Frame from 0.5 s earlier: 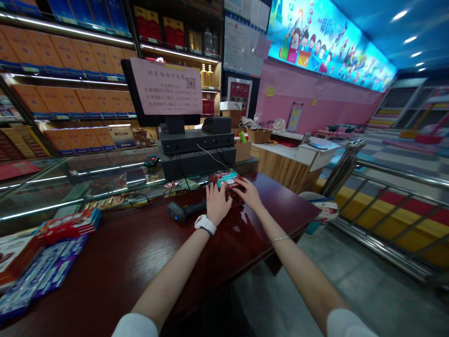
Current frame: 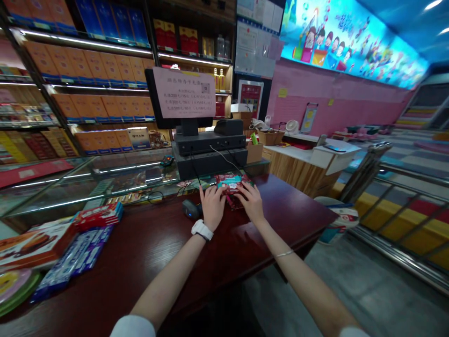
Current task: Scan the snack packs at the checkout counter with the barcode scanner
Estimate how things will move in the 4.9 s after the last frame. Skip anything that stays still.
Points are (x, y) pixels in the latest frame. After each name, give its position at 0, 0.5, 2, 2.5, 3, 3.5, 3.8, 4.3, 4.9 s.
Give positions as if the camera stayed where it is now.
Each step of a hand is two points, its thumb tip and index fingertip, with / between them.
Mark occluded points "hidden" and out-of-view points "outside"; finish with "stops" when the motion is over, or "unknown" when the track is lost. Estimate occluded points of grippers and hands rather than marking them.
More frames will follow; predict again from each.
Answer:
red and teal snack pack: (229, 183) (186, 197) (171, 217) (173, 217) (175, 220) (175, 202) (171, 205) (165, 213) (169, 221)
left hand: (224, 196)/(228, 188) (176, 214)/(181, 206) (173, 226)/(167, 205) (170, 228)/(168, 203) (169, 230)/(174, 207) (168, 217)/(161, 206) (171, 216)/(172, 213) (155, 212)/(157, 206) (175, 235)/(167, 204)
right hand: (237, 193)/(235, 187) (202, 205)/(192, 199) (179, 210)/(182, 206) (180, 207)/(182, 202) (179, 213)/(177, 208) (186, 198)/(190, 198) (181, 203)/(188, 201) (177, 209)/(184, 192) (176, 211)/(183, 205)

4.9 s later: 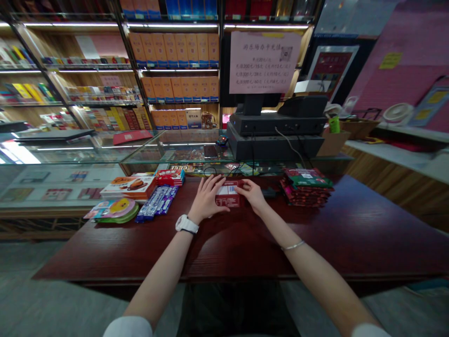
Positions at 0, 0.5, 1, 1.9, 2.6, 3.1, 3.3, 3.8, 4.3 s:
red and teal snack pack: (227, 195) (229, 195) (221, 188) (211, 183) (212, 184) (212, 185) (212, 185) (215, 187) (216, 188)
black barcode scanner: (267, 194) (267, 194) (247, 191) (245, 187) (242, 186) (241, 186) (240, 191) (249, 195) (254, 197)
left hand: (229, 210)/(225, 179) (222, 205)/(229, 189) (215, 198)/(217, 189) (210, 194)/(208, 189) (209, 195)/(209, 189) (209, 196)/(209, 189) (208, 196)/(209, 190) (212, 198)/(211, 193) (213, 199)/(213, 193)
right hand: (233, 188)/(238, 184) (235, 187)/(239, 182) (243, 188)/(243, 176) (248, 195)/(244, 185) (245, 195)/(242, 186) (245, 196)/(241, 186) (246, 198)/(239, 187) (259, 195)/(245, 188) (262, 194)/(249, 191)

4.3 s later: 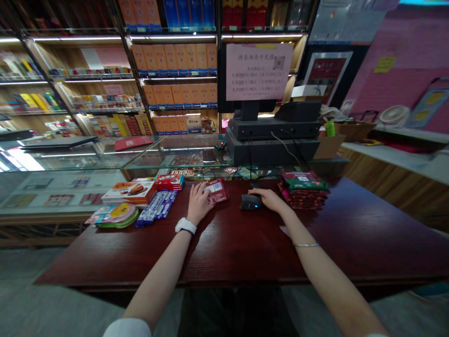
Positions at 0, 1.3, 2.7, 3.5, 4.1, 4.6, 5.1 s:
red and teal snack pack: (215, 192) (224, 196) (223, 199) (222, 200) (222, 194) (213, 194) (193, 203)
left hand: (212, 203)/(212, 197) (219, 207)/(224, 194) (225, 209)/(222, 186) (218, 208)/(224, 191) (213, 204)/(215, 195) (207, 208)/(205, 196) (195, 213)/(186, 202)
right hand: (261, 197)/(248, 194) (229, 206)/(221, 190) (227, 203)/(221, 181) (226, 205)/(217, 183) (235, 202)/(230, 178) (231, 202)/(224, 185) (205, 216)/(196, 206)

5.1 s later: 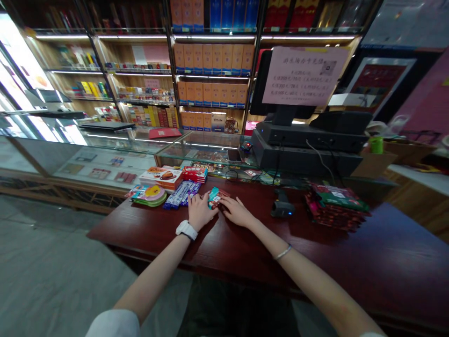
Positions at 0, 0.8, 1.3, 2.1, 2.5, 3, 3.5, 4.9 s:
red and teal snack pack: (215, 198) (212, 196) (213, 183) stops
red and green snack pack: (339, 198) (339, 198) (339, 198) (339, 198) (339, 198) (339, 198) (339, 198) (323, 186)
left hand: (216, 207)/(208, 196) (215, 219)/(211, 203) (212, 200)/(213, 190) (211, 197)/(211, 187) (219, 198)/(223, 187) (262, 207)/(270, 195) (311, 209)/(321, 197) (313, 197)/(312, 188)
right hand: (225, 213)/(217, 201) (218, 217)/(213, 205) (218, 200)/(216, 189) (214, 197)/(216, 186) (229, 199)/(225, 185) (277, 203)/(274, 188) (337, 207)/(344, 194) (325, 199)/(332, 192)

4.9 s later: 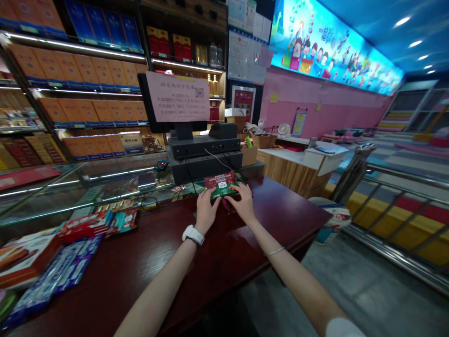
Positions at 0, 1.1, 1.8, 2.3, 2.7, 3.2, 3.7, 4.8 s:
red and green snack pack: (222, 185) (163, 205) (153, 217) (150, 220) (158, 218) (161, 221) (161, 225) (164, 222)
left hand: (219, 197)/(217, 190) (160, 222)/(156, 208) (150, 227)/(141, 205) (145, 231)/(142, 210) (147, 229)/(149, 208) (155, 229)/(154, 209) (159, 230)/(161, 210) (161, 222)/(153, 207)
right hand: (227, 195)/(230, 187) (178, 216)/(172, 208) (170, 225)/(162, 217) (170, 227)/(159, 221) (171, 228)/(169, 201) (171, 227)/(167, 203) (163, 244)/(163, 208) (171, 224)/(161, 205)

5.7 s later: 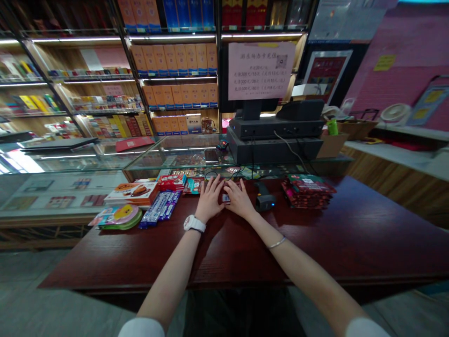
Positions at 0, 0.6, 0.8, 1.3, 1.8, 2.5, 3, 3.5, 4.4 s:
red and green snack pack: (225, 197) (226, 195) (227, 189) (225, 191) (221, 183) (229, 190) (232, 199) (226, 190) (225, 190)
left hand: (223, 202)/(225, 182) (220, 201)/(224, 182) (217, 199)/(220, 179) (217, 201)/(221, 179) (218, 195)/(210, 177) (228, 199)/(220, 174) (223, 200)/(231, 184) (220, 198)/(217, 178) (218, 199)/(221, 180)
right hand: (227, 202)/(222, 189) (228, 200)/(222, 186) (233, 196)/(230, 178) (234, 198)/(226, 182) (227, 192)/(235, 175) (233, 184)/(233, 183) (231, 189)/(231, 189) (227, 200)/(227, 176) (233, 199)/(225, 182)

